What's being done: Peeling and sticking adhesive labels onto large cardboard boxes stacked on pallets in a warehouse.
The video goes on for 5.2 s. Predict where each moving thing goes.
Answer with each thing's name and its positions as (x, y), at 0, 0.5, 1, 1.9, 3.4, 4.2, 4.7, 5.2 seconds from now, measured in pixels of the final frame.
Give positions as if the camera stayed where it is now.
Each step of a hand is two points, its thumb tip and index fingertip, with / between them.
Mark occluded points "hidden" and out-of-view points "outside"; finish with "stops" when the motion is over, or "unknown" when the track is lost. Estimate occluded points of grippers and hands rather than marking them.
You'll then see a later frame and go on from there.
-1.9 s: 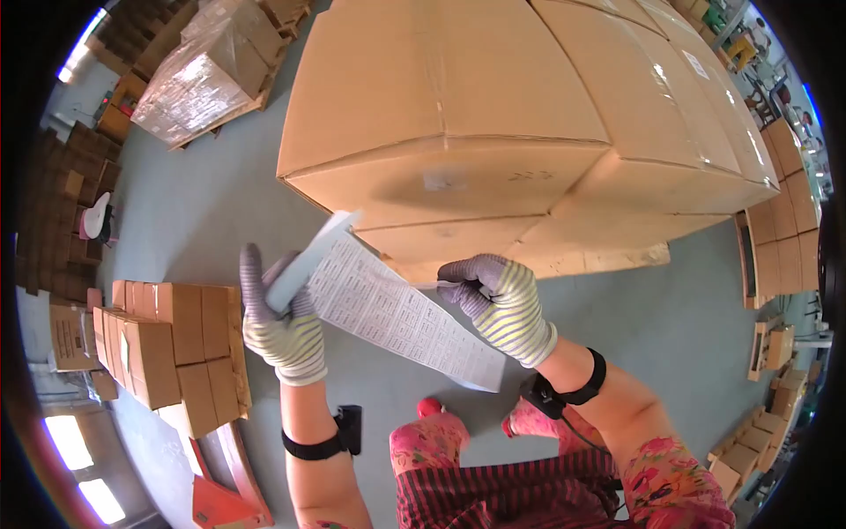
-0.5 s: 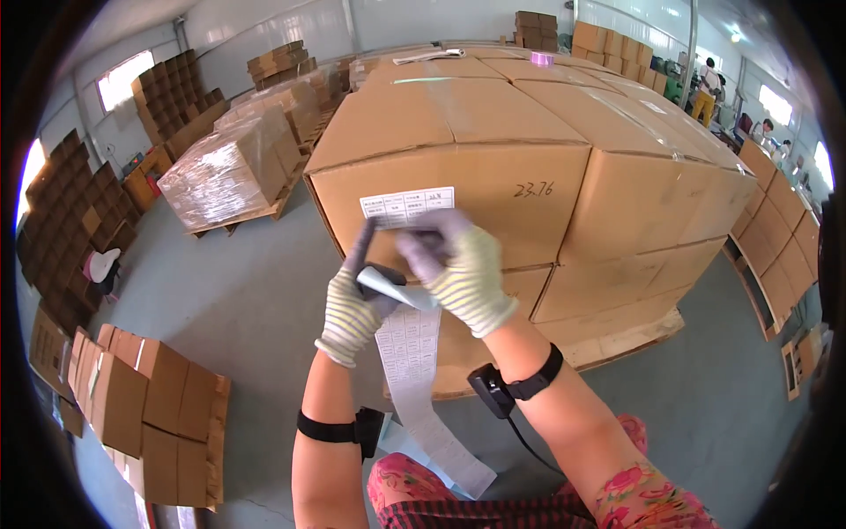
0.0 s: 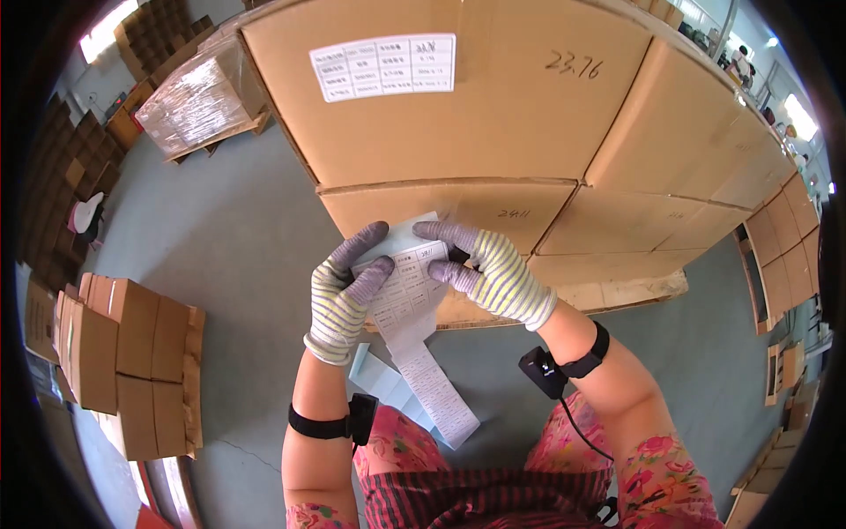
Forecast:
long label strip with blue backing: (407, 307) (431, 327) (409, 332) (408, 324) (423, 357) (416, 352) (431, 343) (491, 338)
white printed label: (403, 261) (429, 310) (390, 251) (391, 220) (381, 220) stops
white printed label: hidden hidden hidden hidden (412, 315) (419, 275) stops
left hand: (389, 268)/(375, 223) (402, 285)/(415, 282) (357, 281)/(372, 279) (396, 276)/(394, 264) (386, 331)/(382, 319) (399, 289)/(395, 298) (421, 307)/(404, 273) (476, 295)/(472, 278)
right hand: (438, 265)/(429, 226) (457, 311)/(449, 296) (426, 253)/(423, 246) (416, 242)/(412, 224) (432, 312)/(430, 305) (451, 287)/(454, 281) (465, 301)/(455, 285) (522, 333)/(514, 315)

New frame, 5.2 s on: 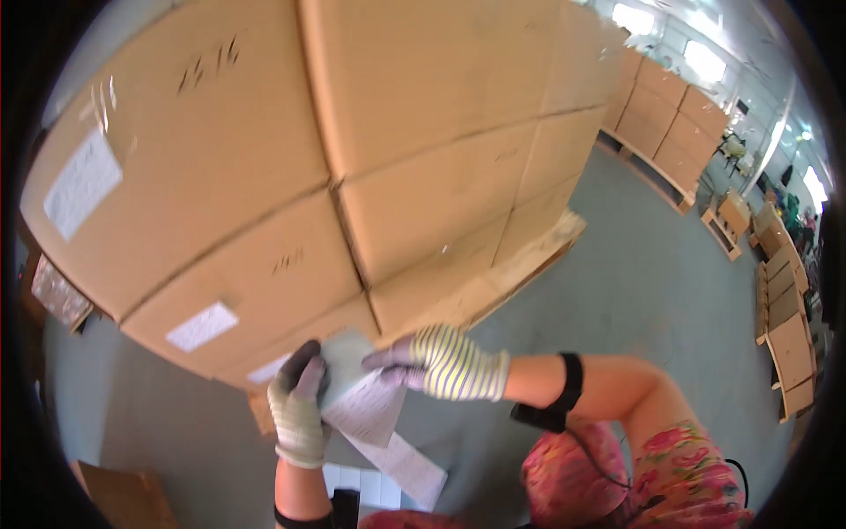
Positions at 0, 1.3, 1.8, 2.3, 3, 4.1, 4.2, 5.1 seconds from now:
long label strip with blue backing: (364, 399) (465, 228) (453, 311) (454, 335) (443, 337) (451, 374) (449, 375) (431, 406)
white printed label: (357, 394) (458, 21) (442, 32) stops
white printed label: hidden hidden (466, 312) (456, 324) (423, 207) stops
white printed label: hidden hidden hidden hidden hidden (464, 374) (458, 373) (427, 292)
left hand: (320, 362)/(316, 344) (433, 156)/(401, 61) (417, 251)/(393, 238) (409, 292)/(399, 272) (404, 292)/(403, 242) (409, 340)/(398, 324) (404, 341)/(404, 328) (384, 377)/(382, 346)
right hand: (393, 378)/(373, 363) (463, 38)/(514, 8) (498, 309)/(482, 252) (485, 321)/(472, 301) (440, 200)/(443, 189) (482, 348)/(464, 339) (482, 354)/(464, 343) (439, 289)/(437, 282)

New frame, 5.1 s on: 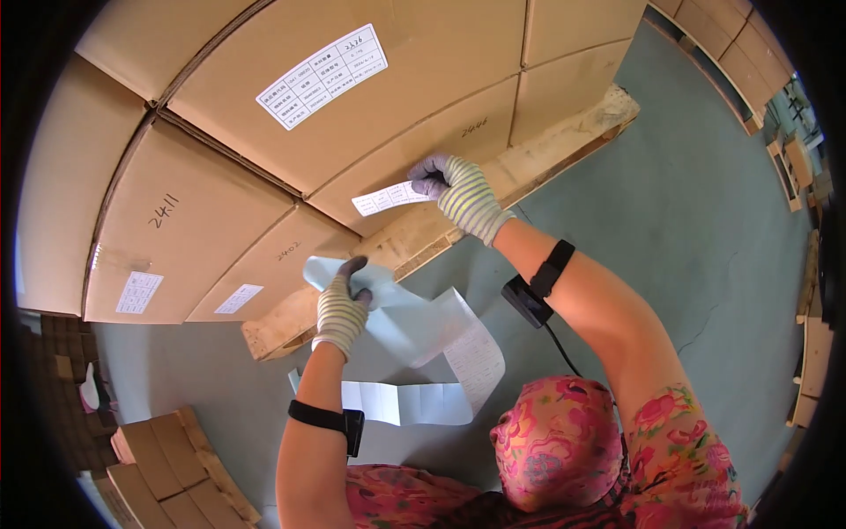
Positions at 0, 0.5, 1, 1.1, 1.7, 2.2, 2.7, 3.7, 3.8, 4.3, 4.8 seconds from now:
long label strip with blue backing: (420, 331) (416, 320) (415, 324) (420, 314) (401, 330) (350, 368) (435, 278) outside outside (576, 108) (579, 150)
white printed label: hidden hidden hidden hidden (387, 362) (315, 384) (426, 277) hidden hidden hidden hidden
left hand: (366, 295)/(362, 258) (386, 261)/(365, 202) (387, 283)/(365, 231) (378, 272)/(358, 230) (357, 274)/(342, 216) (307, 303)/(312, 275) (371, 222)/(368, 198) unknown
right hand: (421, 187)/(417, 178) (414, 181)/(415, 166) (407, 191)/(399, 182) (417, 187)/(414, 170) (431, 280)/(435, 180) (380, 365)/(346, 316) (471, 241)/(457, 222) unknown

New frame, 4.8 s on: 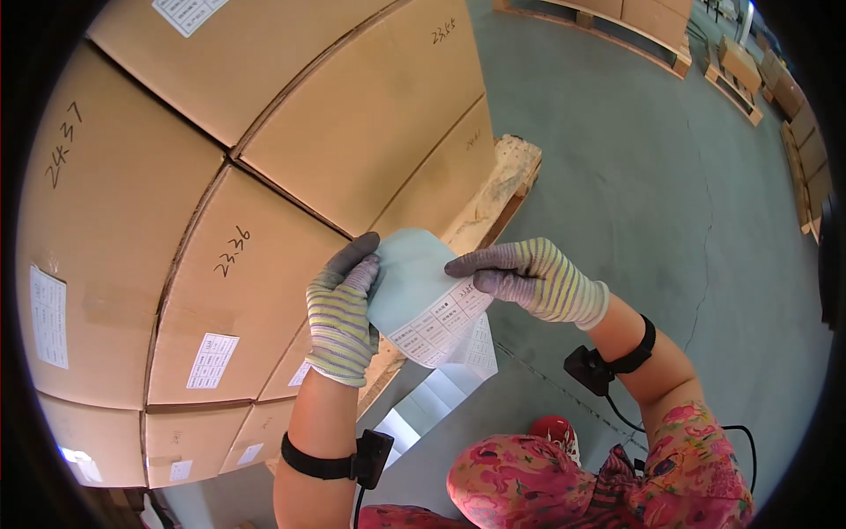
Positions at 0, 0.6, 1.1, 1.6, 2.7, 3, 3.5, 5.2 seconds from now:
long label strip with blue backing: (430, 307) (438, 301) (422, 272) (425, 285) (449, 323) (445, 323) (457, 346) (356, 483)
white printed label: (439, 319) (440, 286) (354, 127) (345, 139) stops
white printed label: hidden hidden hidden hidden (461, 336) (452, 335) (432, 248) (405, 229)
left hand: (376, 259)/(374, 239) (364, 273)/(363, 250) (379, 232)/(353, 161) (387, 262)/(381, 223) (408, 293)/(404, 276) (403, 294)/(399, 279) (403, 339)/(408, 320) (383, 512)/(362, 497)
right hand: (477, 290)/(454, 269) (471, 256)/(463, 238) (369, 115)/(376, 99) (410, 117)/(452, 70) (495, 324)/(479, 304) (492, 321)/(481, 308) (453, 230)/(451, 220) outside

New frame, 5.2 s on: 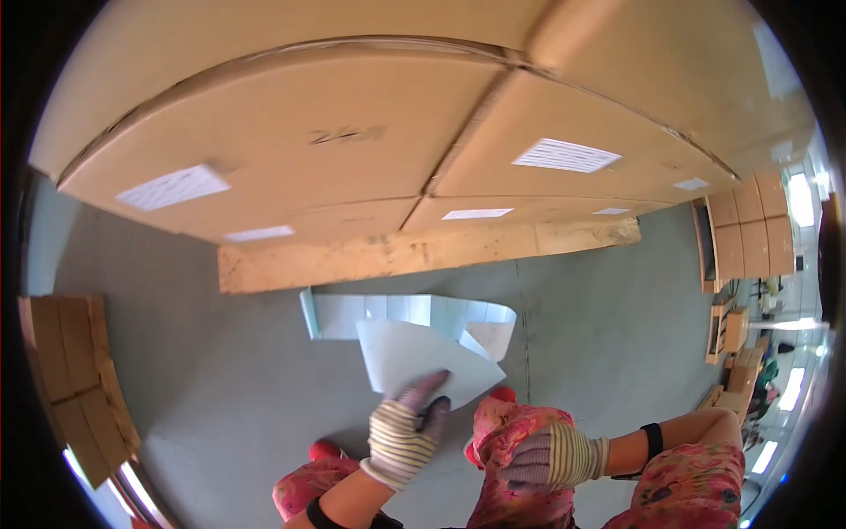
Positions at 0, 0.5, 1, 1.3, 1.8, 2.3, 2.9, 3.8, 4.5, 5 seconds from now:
long label strip with blue backing: (430, 357) (423, 436) (573, 522) hidden (822, 274) (804, 220) (783, 143) (680, 89) (665, 57) (658, 59)
white printed label: hidden hidden hidden hidden hidden (813, 221) (793, 144) (726, 52) (674, 18) (674, 17)
left hand: (440, 404)/(437, 377) (458, 510)/(476, 502) outside unknown
right hand: (522, 480)/(505, 473) (526, 518)/(522, 506) outside/(573, 519) (758, 477)/(760, 445) (822, 296)/(811, 285) (810, 241)/(808, 225) (786, 149)/(782, 140) (714, 51)/(712, 48) (657, 10)/(655, 5) (659, 15)/outside

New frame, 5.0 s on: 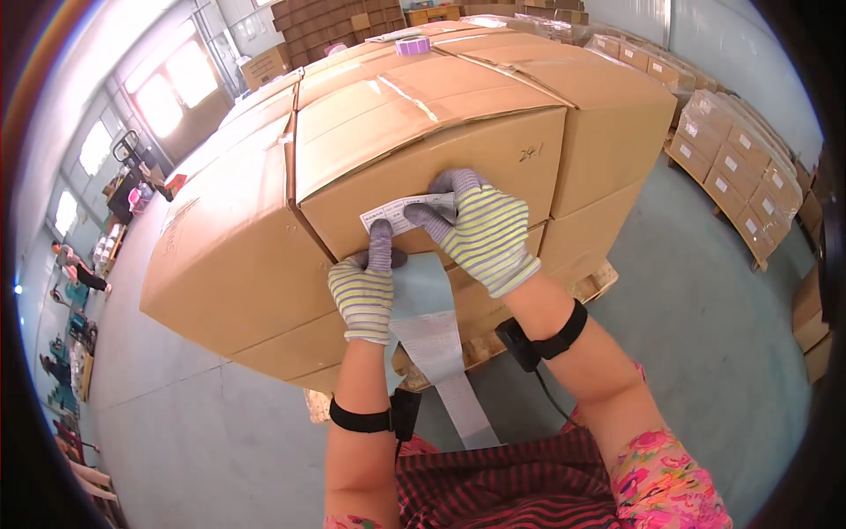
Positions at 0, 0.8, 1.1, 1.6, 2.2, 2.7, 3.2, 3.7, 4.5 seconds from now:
long label strip with blue backing: (427, 324) (448, 381) (449, 384) (440, 406) (453, 368) (452, 397) (448, 400) (441, 414) (451, 403)
white printed label: hidden (446, 380) (447, 380) (425, 334) (431, 290) stops
white printed label: hidden hidden hidden hidden hidden (455, 403) (455, 397) (451, 355) (446, 331)
left hand: (386, 223)/(396, 256) (419, 354)/(417, 333) (422, 355)/(425, 340) (367, 373)/(365, 369) (418, 295)/(412, 313) (441, 379)/(416, 352) (434, 373)/(435, 363) (419, 412)/(410, 392) (435, 385)/(427, 346)
right hand: (419, 215)/(445, 171) (483, 374)/(466, 351) (481, 373)/(467, 358) (436, 332)/(435, 323) (442, 289)/(466, 265) (474, 387)/(471, 354) (480, 393)/(469, 379) (468, 353)/(468, 346) (474, 337)/(478, 328)

